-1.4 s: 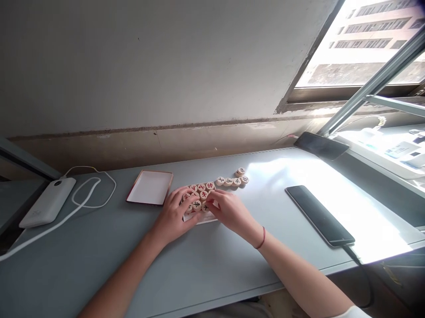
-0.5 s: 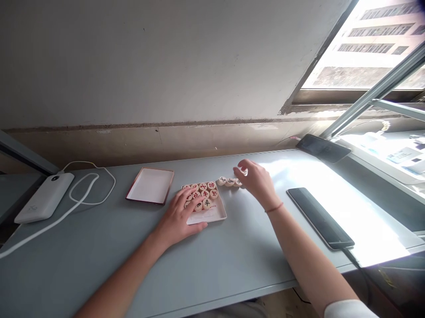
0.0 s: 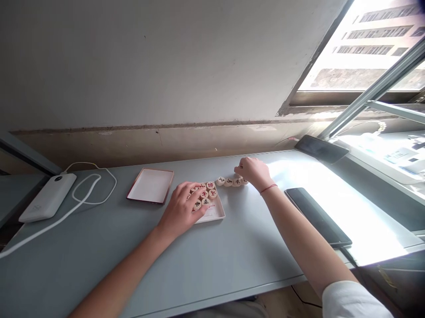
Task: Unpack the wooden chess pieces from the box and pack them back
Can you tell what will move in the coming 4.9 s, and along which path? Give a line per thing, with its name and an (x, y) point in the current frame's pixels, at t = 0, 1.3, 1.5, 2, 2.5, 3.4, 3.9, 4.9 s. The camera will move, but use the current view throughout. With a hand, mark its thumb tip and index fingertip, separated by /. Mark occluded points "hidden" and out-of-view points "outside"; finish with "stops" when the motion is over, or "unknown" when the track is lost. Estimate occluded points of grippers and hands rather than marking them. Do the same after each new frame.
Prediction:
stack of round wooden chess pieces: (240, 170) (216, 205) stops
stack of round wooden chess pieces: (220, 181) (220, 181) (220, 181) (220, 181) (220, 182) (196, 213) hidden hidden
left hand: (205, 204)/(207, 191) (215, 205)/(216, 202) (212, 205)/(213, 199) (199, 222)/(202, 196) (200, 226)/(202, 198) (195, 217)/(200, 213) (191, 214)/(195, 215) (188, 215)/(191, 217)
right hand: (243, 172)/(243, 174) (220, 184)/(216, 182) (217, 199)/(216, 194) (216, 206)/(216, 206) (223, 186)/(218, 186) (204, 206)/(200, 202) (205, 205)/(200, 204) (205, 214)/(198, 218)

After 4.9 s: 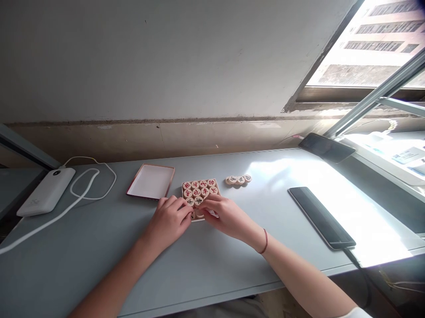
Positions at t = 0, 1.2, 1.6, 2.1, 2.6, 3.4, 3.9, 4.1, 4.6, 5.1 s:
stack of round wooden chess pieces: (231, 180) (231, 180) (229, 182) (225, 181) (197, 212) (204, 210) (201, 212) hidden hidden hidden
stack of round wooden chess pieces: (240, 180) (240, 180) (240, 180) (240, 180) (240, 180) (240, 180) (240, 180) (240, 180) (240, 180) (216, 197)
left hand: (188, 212)/(192, 214) (179, 208)/(189, 210) (202, 222)/(201, 210) (205, 216)/(205, 201) (201, 209)/(206, 208) (200, 217)/(197, 208) (202, 218)/(201, 205) (202, 214)/(206, 209) (204, 215)/(206, 213) (218, 199)/(220, 190)
right hand: (206, 211)/(199, 215) (195, 214)/(194, 216) (228, 184)/(223, 169) (221, 184)/(218, 179) (211, 196)/(207, 190) (206, 216)/(203, 211) (209, 208)/(203, 210) (234, 182)/(227, 175) (238, 181)/(232, 180) (218, 199)/(213, 193)

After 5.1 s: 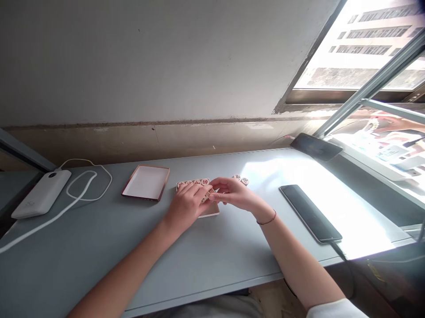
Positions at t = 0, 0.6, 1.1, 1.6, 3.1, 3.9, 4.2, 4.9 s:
stack of round wooden chess pieces: (207, 194) (205, 203) (204, 209) (205, 207) (203, 210) stops
stack of round wooden chess pieces: (244, 182) (244, 182) (244, 182) (244, 182) (214, 199) (215, 204) (213, 206) (212, 209)
left hand: (211, 197)/(213, 189) (203, 210)/(205, 210) (198, 204)/(200, 207) (192, 195)/(196, 196) (209, 215)/(207, 198) (211, 219)/(214, 206) (213, 212)/(214, 206) (210, 215)/(210, 207)
right hand: (210, 197)/(206, 192) (215, 195)/(210, 190) (214, 195)/(210, 192) (206, 214)/(202, 207) (218, 206)/(212, 199) (219, 210)/(212, 203) (217, 209)/(213, 203) (214, 211)/(217, 210)

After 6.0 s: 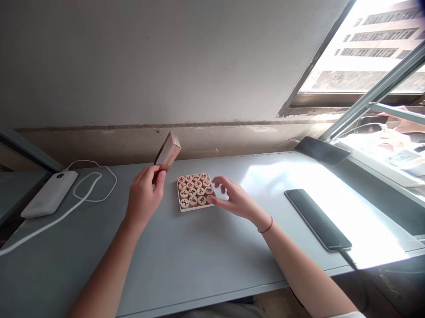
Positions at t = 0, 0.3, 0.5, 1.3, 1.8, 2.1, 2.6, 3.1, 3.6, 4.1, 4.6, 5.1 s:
white chess box tray: (196, 193) (196, 203) (196, 203) (196, 203) hidden hidden hidden hidden hidden hidden hidden hidden
printed chess box lid: (167, 154) (194, 177) (191, 179) (196, 190) stops
left hand: (164, 174)/(165, 173) (176, 177)/(176, 167) (172, 178)/(169, 166) (180, 190)/(181, 188) (183, 199)/(181, 193) (181, 198)/(180, 190) (170, 176)/(170, 184) (171, 177)/(168, 186) (171, 177)/(168, 186) (171, 177)/(168, 186) (171, 177)/(168, 186) (172, 175)/(172, 180)
right hand: (210, 199)/(211, 187) (216, 182)/(212, 179) (215, 182)/(211, 180) (213, 184)/(212, 190) (211, 192)/(206, 189) (209, 192)/(206, 184) (213, 174)/(215, 179) stops

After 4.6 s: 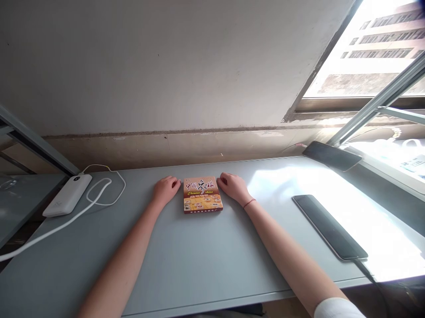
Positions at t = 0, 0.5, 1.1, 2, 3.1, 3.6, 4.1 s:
white chess box tray: hidden hidden hidden (202, 195) (195, 202) stops
printed chess box lid: (202, 194) (202, 194) (202, 193) (158, 192) (151, 203) stops
left hand: (178, 181)/(175, 189) (179, 179)/(179, 184) (208, 211)/(206, 188) (180, 190)/(180, 183) (181, 187)/(178, 186) (182, 188)/(177, 190) (182, 189)/(181, 195)
right hand: (220, 179)/(222, 185) (219, 179)/(221, 185) (214, 173)/(208, 176) (214, 174)/(211, 182) (209, 183)/(203, 184) stops

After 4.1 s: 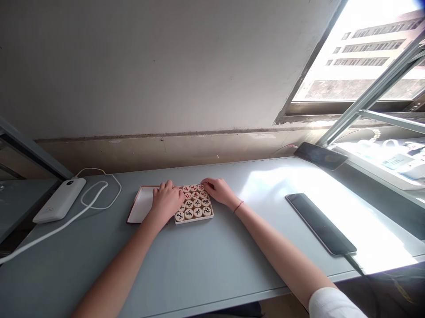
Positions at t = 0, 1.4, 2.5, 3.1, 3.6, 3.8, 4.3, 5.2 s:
round wooden chess piece with red character: hidden hidden (184, 188) (219, 175) (219, 174) (219, 174) stops
left hand: (179, 191)/(178, 196) (178, 192)/(177, 194) (186, 186)/(184, 188) (182, 185)/(185, 185) (181, 187)/(184, 187) (186, 190)/(187, 185) (192, 184)/(193, 183) (186, 189)/(185, 194)
right hand: (206, 185)/(199, 186) (213, 176)/(213, 177) (191, 196)/(187, 190) (215, 174)/(212, 173) (214, 174)/(213, 172) (215, 174)/(213, 172) (207, 180)/(205, 172) (223, 175)/(221, 175)

